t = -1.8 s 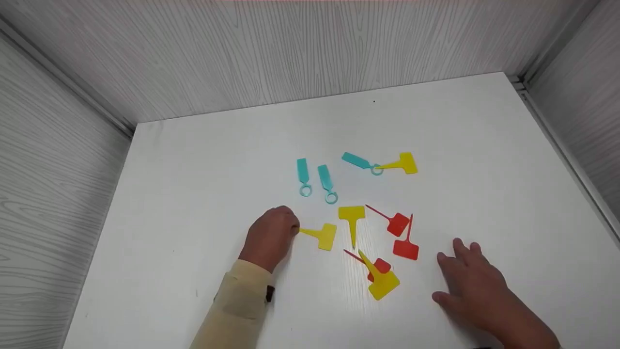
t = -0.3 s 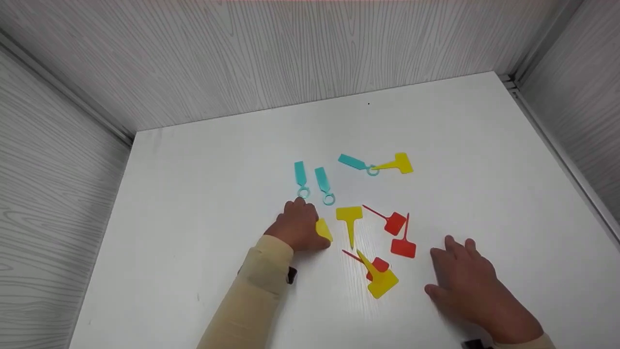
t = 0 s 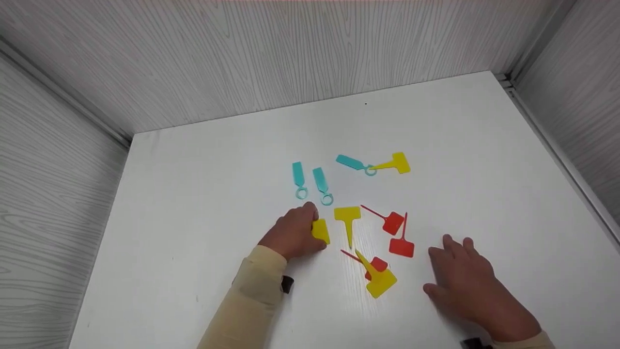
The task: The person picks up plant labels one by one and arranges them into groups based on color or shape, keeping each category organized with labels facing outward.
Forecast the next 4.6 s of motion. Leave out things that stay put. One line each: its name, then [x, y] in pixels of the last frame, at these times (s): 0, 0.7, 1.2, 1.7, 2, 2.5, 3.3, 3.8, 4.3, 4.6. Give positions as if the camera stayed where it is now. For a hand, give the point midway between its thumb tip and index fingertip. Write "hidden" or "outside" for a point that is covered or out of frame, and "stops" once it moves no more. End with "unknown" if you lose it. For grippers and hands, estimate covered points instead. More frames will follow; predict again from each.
yellow T-shaped plant label: [321, 232] [255, 241] [241, 247] stops
yellow T-shaped plant label: [348, 218] [348, 218] [348, 218] [348, 218] [348, 218] [347, 218] [324, 226] [293, 241] [275, 243] [268, 244]
left hand: [318, 229] [249, 229] [234, 240] [236, 248] stops
right hand: [422, 267] [424, 270] [419, 266] [367, 255] [348, 246] [350, 245] [324, 253] [294, 265] [274, 267] [267, 266]

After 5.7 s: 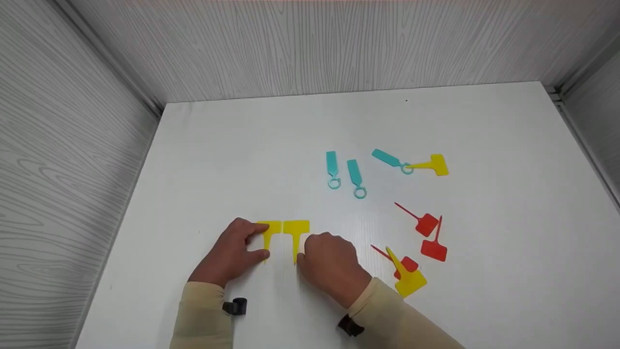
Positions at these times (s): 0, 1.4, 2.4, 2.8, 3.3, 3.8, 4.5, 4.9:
yellow T-shaped plant label: [407, 278] [402, 282] [348, 260] [337, 243] [333, 235] [329, 231] stops
right hand: [303, 255] [391, 259] [372, 249] [361, 248] [344, 262] [334, 261] [323, 260] [330, 254]

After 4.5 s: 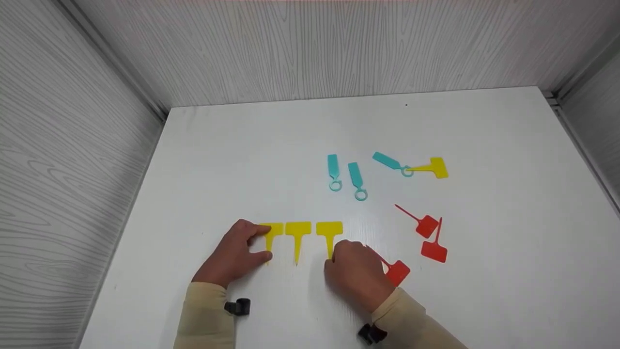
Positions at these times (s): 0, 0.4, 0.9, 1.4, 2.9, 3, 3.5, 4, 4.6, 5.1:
yellow T-shaped plant label: [434, 168] [434, 168] [434, 168] [409, 170] [422, 169] [418, 172] [381, 206] [361, 227] [357, 229] [358, 230]
right hand: [325, 261] [331, 255] [410, 191] [415, 168] [424, 180] [419, 183] [382, 221] [360, 242] stops

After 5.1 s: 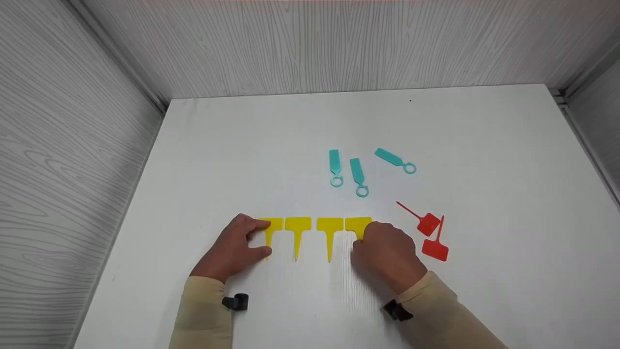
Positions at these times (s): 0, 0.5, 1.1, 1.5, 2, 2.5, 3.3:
red thin-stemmed plant label: [393, 270] [393, 270] [375, 249] [391, 232] stops
right hand: [359, 243] [374, 253] [371, 252] [388, 237] [391, 235] [387, 248] [387, 254]

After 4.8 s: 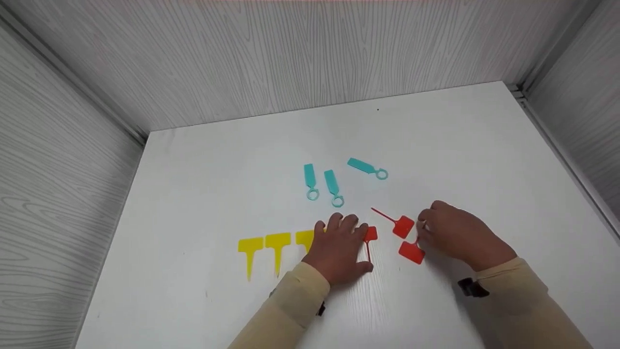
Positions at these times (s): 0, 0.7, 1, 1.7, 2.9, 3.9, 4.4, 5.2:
red thin-stemmed plant label: [400, 225] [401, 221] [409, 216] [399, 233] [389, 238] stops
red thin-stemmed plant label: [414, 250] [414, 250] [414, 250] [414, 250] [414, 250] [415, 248] [421, 239] [415, 238]
right hand: [416, 228] [403, 226] [407, 218] [388, 220] [392, 230] [421, 244] [426, 249] [414, 250]

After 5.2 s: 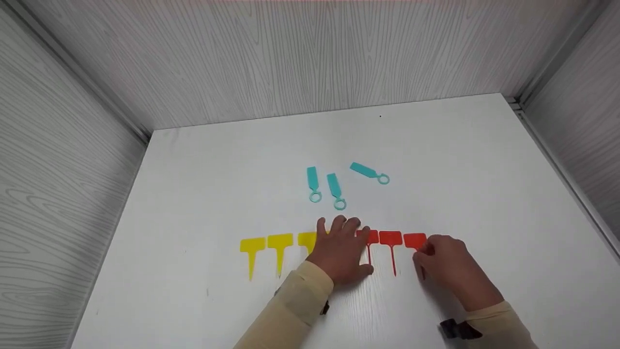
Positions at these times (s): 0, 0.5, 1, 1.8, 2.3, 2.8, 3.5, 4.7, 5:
teal ring plant tag: [313, 183] [313, 183] [313, 183] [317, 173] [263, 183] [256, 201] [255, 202] [255, 209] [255, 209]
teal ring plant tag: [335, 190] [335, 190] [335, 190] [335, 190] [335, 190] [335, 190] [335, 190] [333, 177] [329, 179]
left hand: [366, 244] [367, 243] [329, 197] [311, 179] [257, 191] [250, 209] [250, 210] [338, 188] [328, 190]

